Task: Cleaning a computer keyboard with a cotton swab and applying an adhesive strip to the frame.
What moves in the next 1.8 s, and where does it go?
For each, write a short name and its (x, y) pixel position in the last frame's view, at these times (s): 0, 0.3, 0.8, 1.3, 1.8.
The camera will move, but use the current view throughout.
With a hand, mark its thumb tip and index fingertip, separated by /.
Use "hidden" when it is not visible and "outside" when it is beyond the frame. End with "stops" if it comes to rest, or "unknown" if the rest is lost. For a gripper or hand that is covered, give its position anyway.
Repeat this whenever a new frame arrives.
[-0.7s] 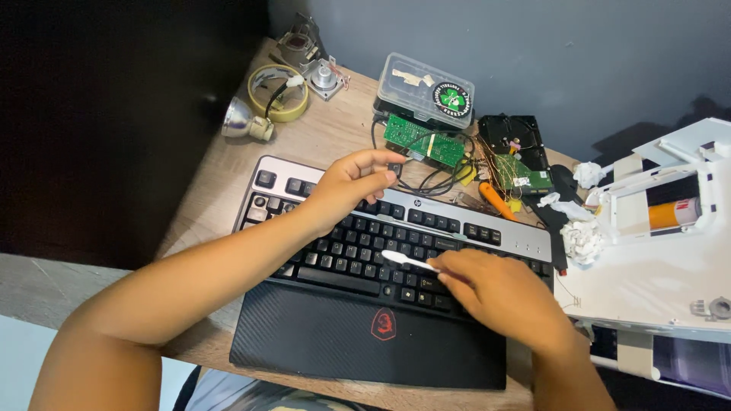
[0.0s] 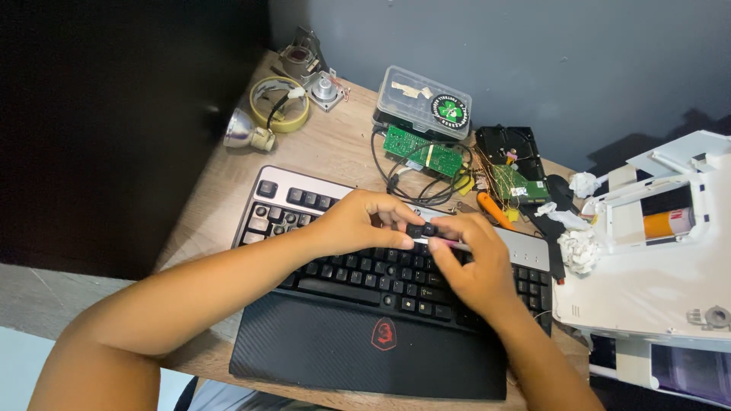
white toothbrush: (457, 244) (470, 249) (473, 249) (471, 248) (456, 245)
left hand: (411, 247)/(421, 222) (408, 251)/(416, 228) (410, 247)/(419, 237) (408, 243)/(415, 228) (402, 226)/(413, 218)
right hand: (434, 241)/(434, 225) (416, 247)/(418, 233) (410, 249)/(415, 237) (408, 251)/(411, 240) (390, 272)/(389, 269)

